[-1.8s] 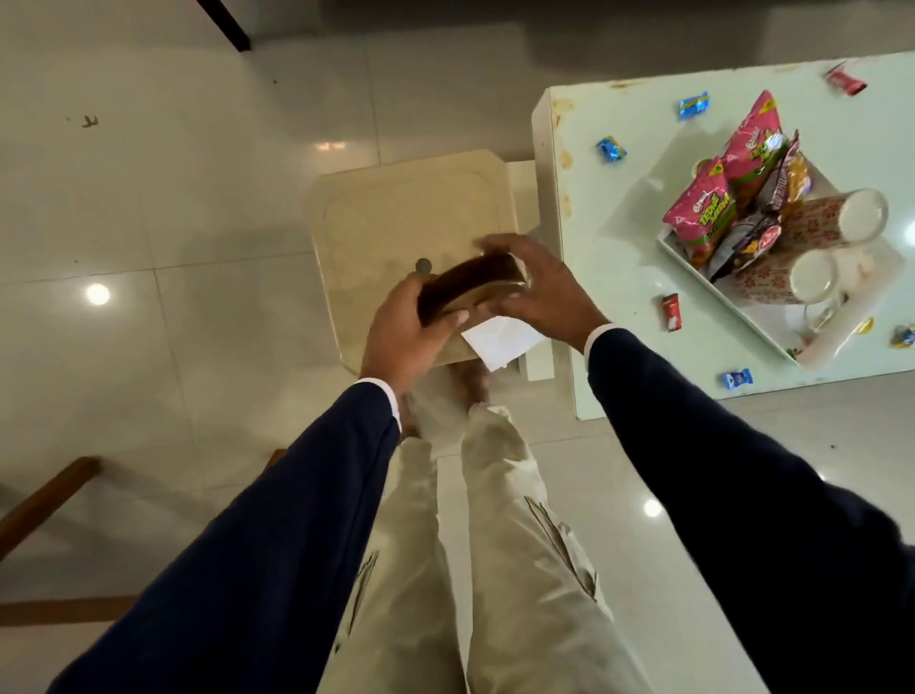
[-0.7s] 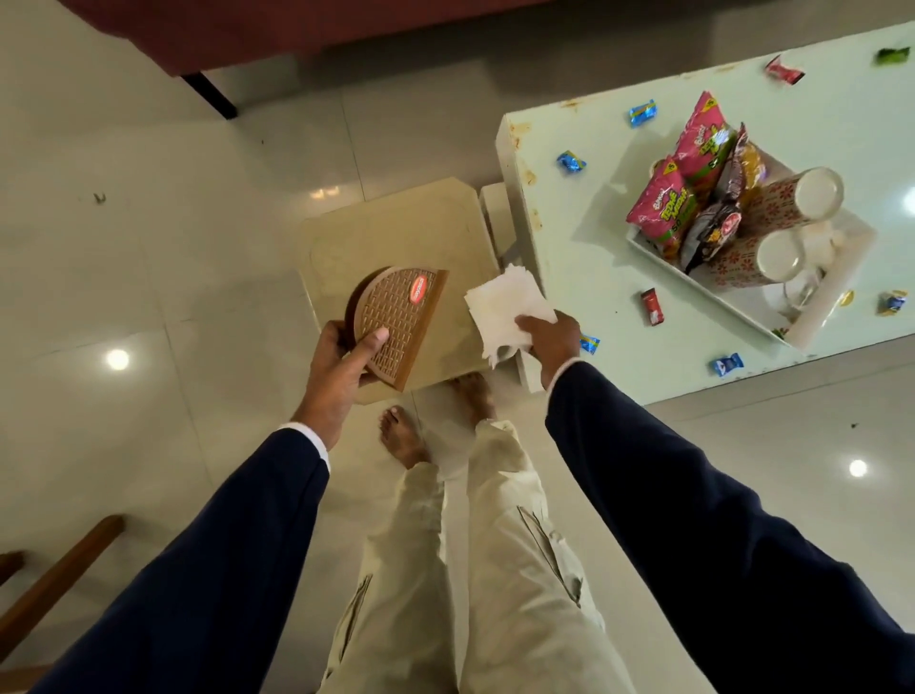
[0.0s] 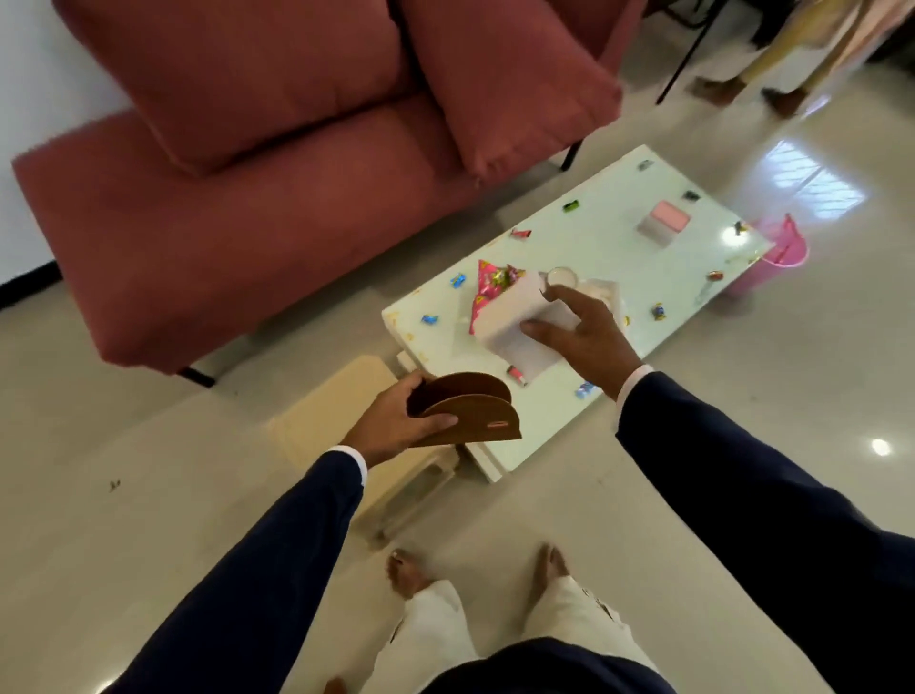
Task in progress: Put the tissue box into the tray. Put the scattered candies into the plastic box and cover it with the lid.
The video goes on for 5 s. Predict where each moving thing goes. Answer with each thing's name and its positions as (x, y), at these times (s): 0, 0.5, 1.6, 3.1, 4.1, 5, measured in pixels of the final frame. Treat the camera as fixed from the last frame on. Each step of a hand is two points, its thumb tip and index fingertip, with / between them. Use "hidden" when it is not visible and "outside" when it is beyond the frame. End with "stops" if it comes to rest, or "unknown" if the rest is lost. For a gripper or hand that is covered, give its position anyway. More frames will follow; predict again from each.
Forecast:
brown tissue holder: (466, 411) (715, 404) (704, 241) (579, 327) (585, 276) (585, 276)
white tissues: (523, 323) (779, 335) (743, 186) (589, 317) (591, 264) (591, 264)
left hand: (460, 411)/(446, 387) (775, 408)/(774, 363) (732, 219)/(704, 198) (608, 323)/(582, 321) (492, 299)/(468, 294) (503, 309)/(488, 327)
right hand: (520, 320)/(529, 294) (830, 329)/(805, 294) (792, 174)/(776, 156) (601, 296)/(584, 296) (609, 312)/(624, 307) (599, 278)/(608, 273)

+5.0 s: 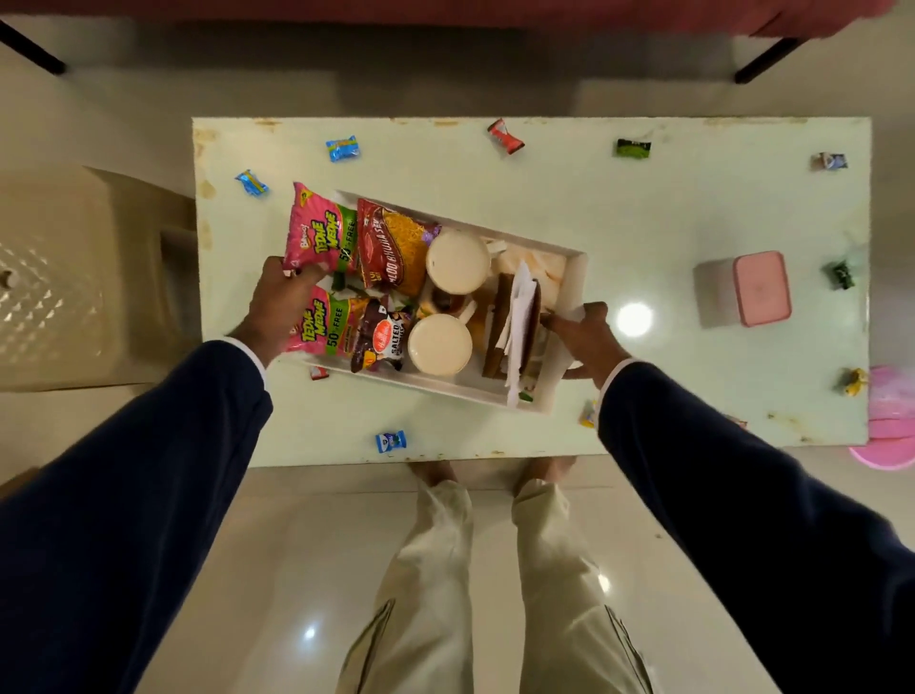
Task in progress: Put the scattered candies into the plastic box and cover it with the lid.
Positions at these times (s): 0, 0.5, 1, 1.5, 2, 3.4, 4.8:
white tray with snacks and mugs: (436, 303) (458, 284) (463, 279) stops
pink lid: (762, 288) (762, 288) (762, 288) (762, 288) (775, 288) (795, 315) (870, 319)
clear plastic box: (749, 291) (749, 291) (749, 291) (749, 291) (756, 293) (718, 316) (719, 282)
left hand: (329, 258)/(306, 265) (357, 283)/(341, 282) (370, 282)/(359, 273) (493, 295)/(498, 260) (689, 334)/(702, 307) (776, 296)/(745, 286) (677, 372)/(671, 336)
right hand: (541, 315)/(573, 313) (561, 272)/(589, 268) (571, 278)/(594, 259) (672, 324)/(672, 299) (761, 322)/(816, 273) (798, 336)/(793, 329) (753, 385)/(729, 377)

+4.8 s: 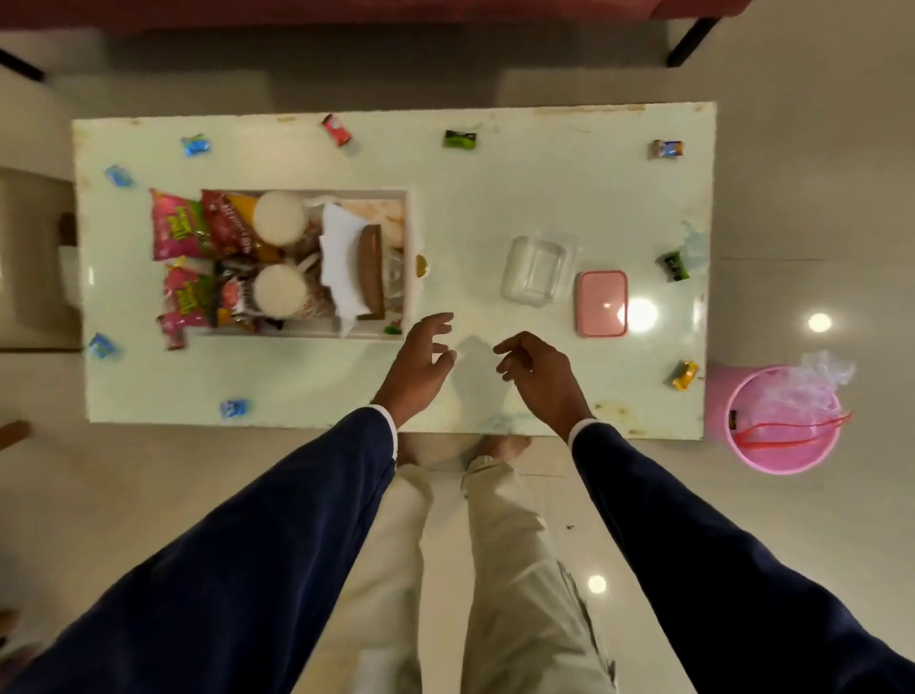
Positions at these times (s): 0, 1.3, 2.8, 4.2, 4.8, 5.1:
light blue candy: (103, 346) (103, 346) (550, 255) hidden hidden (380, 242)
dark red candy: (172, 333) hidden (579, 270) hidden hidden (565, 263)
light blue candy: (119, 176) (119, 176) (119, 176) (119, 176) (118, 187) (192, 206)
light blue candy: (196, 144) (196, 144) (196, 144) (196, 144) (172, 144) (240, 168)
left hand: (450, 351)/(451, 318) (97, 371)/(98, 326) (548, 259)/(541, 250) (103, 207)/(102, 162) (120, 188)/(118, 185) (193, 198)/(184, 202)
right hand: (523, 368)/(499, 358) (170, 331)/(145, 326) (582, 261)/(594, 263) (171, 147)/(164, 128) (160, 154)/(171, 148) (232, 172)/(234, 175)

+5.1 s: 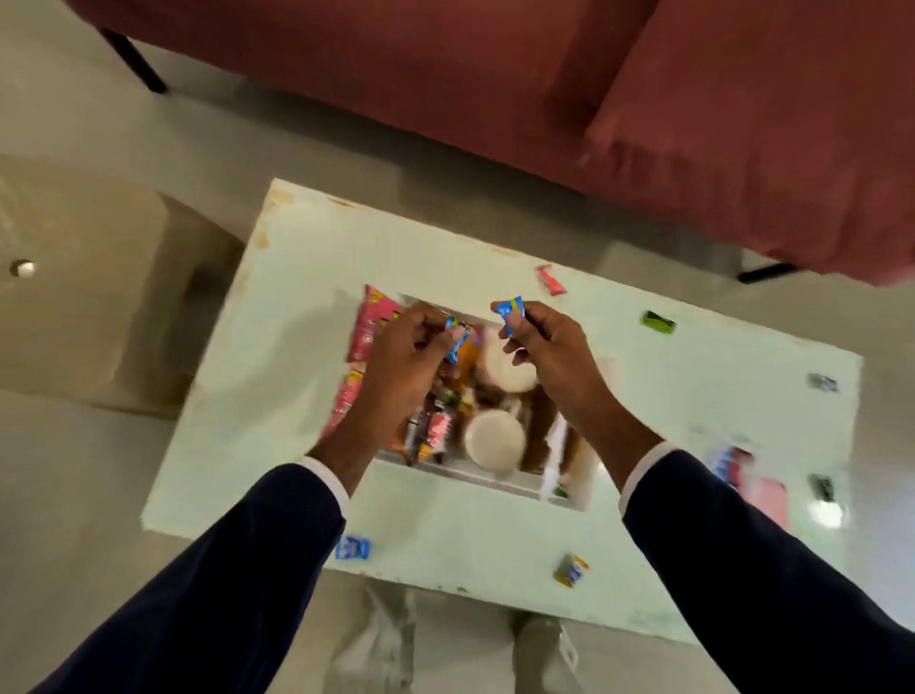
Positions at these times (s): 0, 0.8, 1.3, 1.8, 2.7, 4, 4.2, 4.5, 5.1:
light blue candy: (457, 341) (740, 472) hidden hidden hidden hidden hidden hidden hidden
light blue candy: (510, 313) (742, 476) hidden hidden hidden hidden hidden hidden hidden
blue and white candy: (353, 548) (353, 548) (353, 548) (353, 548) (499, 561) hidden hidden hidden hidden
green and black candy: (658, 322) (658, 322) (658, 322) (658, 322) (658, 322) (658, 322) (658, 322) (658, 322) (642, 408)
left hand: (456, 332)/(450, 334) (731, 479)/(723, 464) (608, 537)/(631, 542) (339, 577)/(343, 537) (502, 575)/(513, 567) (676, 405)/(684, 399) (628, 359)/(632, 350) (564, 299)/(575, 275) (550, 296)/(555, 287)
right hand: (512, 319)/(499, 318) (759, 492)/(757, 482) (700, 539)/(692, 531) (446, 609)/(435, 606) (577, 580)/(568, 568) (765, 471)/(756, 479) (726, 401)/(719, 403) (665, 339)/(666, 307) (653, 396)/(654, 388)

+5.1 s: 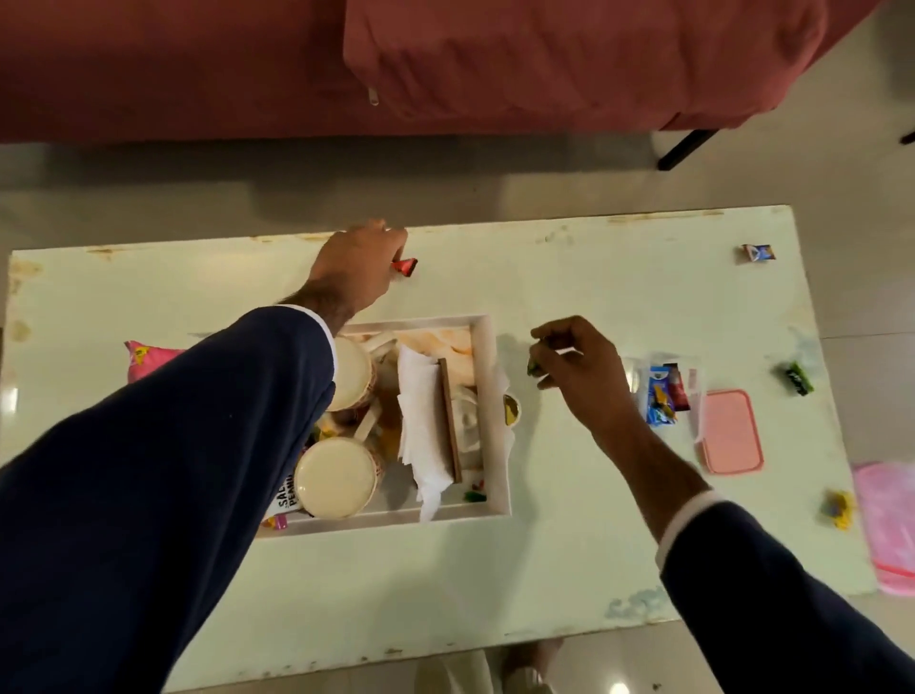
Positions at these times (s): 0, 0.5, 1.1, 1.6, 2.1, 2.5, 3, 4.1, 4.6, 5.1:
red candy: (405, 266) (603, 347) (675, 394) (675, 394) hidden hidden hidden hidden hidden hidden
green and black candy: (536, 366) (718, 460) hidden hidden hidden hidden hidden hidden hidden hidden
orange candy: (699, 582) (699, 582) (699, 582) (709, 588) (749, 490) (665, 392) hidden hidden hidden hidden
yellow candy: (841, 509) (841, 509) (841, 509) (841, 509) (836, 504) (777, 440) hidden hidden hidden hidden
dark green candy: (795, 378) (795, 378) (795, 378) (795, 378) (795, 378) (795, 378) (795, 378) (838, 448) (742, 416) hidden
blue and orange candy: (758, 253) (758, 253) (758, 253) (758, 253) (758, 253) (758, 253) (758, 253) (770, 290) (670, 397) hidden
left hand: (394, 271)/(393, 258) (591, 364)/(580, 355) (685, 412)/(661, 381) (714, 622)/(712, 572) (765, 508)/(750, 500) (678, 406)/(662, 404) (671, 401)/(677, 396) (782, 294)/(777, 286) (673, 398)/(673, 392) (626, 425)/(616, 397)
right hand: (540, 349)/(538, 339) (689, 448)/(697, 437) (755, 428)/(754, 391) (845, 590)/(836, 576) (838, 514)/(835, 501) (773, 448)/(778, 432) (789, 415)/(782, 402) (854, 445)/(843, 428) (759, 415)/(748, 399) (765, 402)/(764, 383)

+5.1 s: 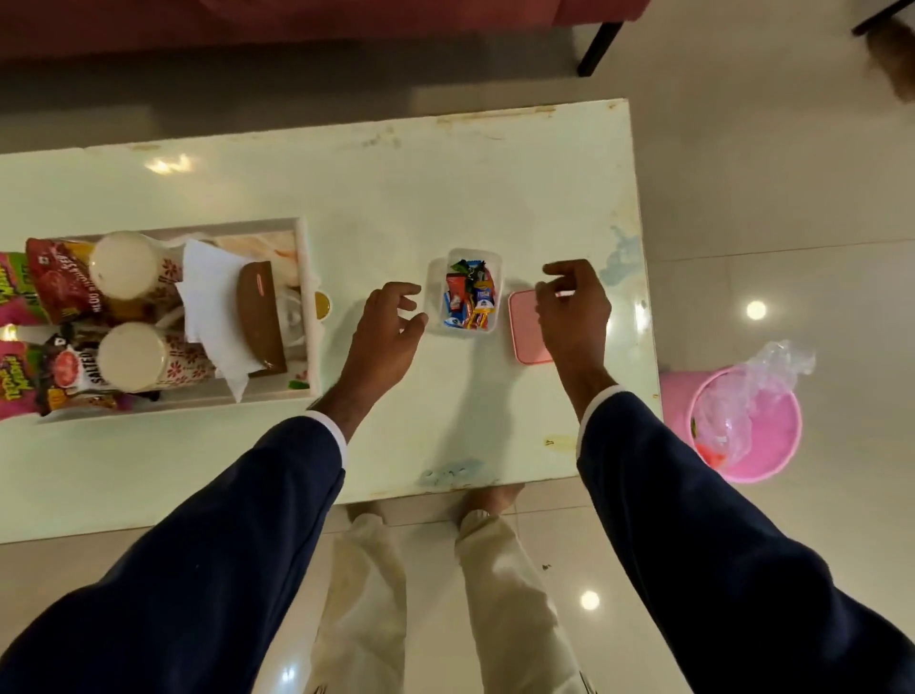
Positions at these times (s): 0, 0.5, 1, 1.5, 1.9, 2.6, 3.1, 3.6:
pink lid: (532, 326) (535, 316) (515, 293) (468, 286) (470, 289) (472, 290) (442, 301) (359, 305)
clear plastic box: (469, 292) (469, 292) (469, 292) (466, 295) (470, 296) (472, 297) (442, 307) (362, 311)
left hand: (419, 315)/(416, 291) (416, 322)/(416, 296) (433, 289)/(428, 270) (445, 291)/(437, 265) (447, 305)/(448, 247) (444, 312)/(455, 253) (409, 324)/(407, 260) (329, 342)/(322, 280)
right hand: (544, 290)/(545, 273) (510, 353)/(550, 316) (528, 302)/(539, 292) (477, 290)/(507, 259) (500, 294)/(509, 249) (500, 323)/(511, 243) (455, 307)/(468, 264) (384, 304)/(386, 272)

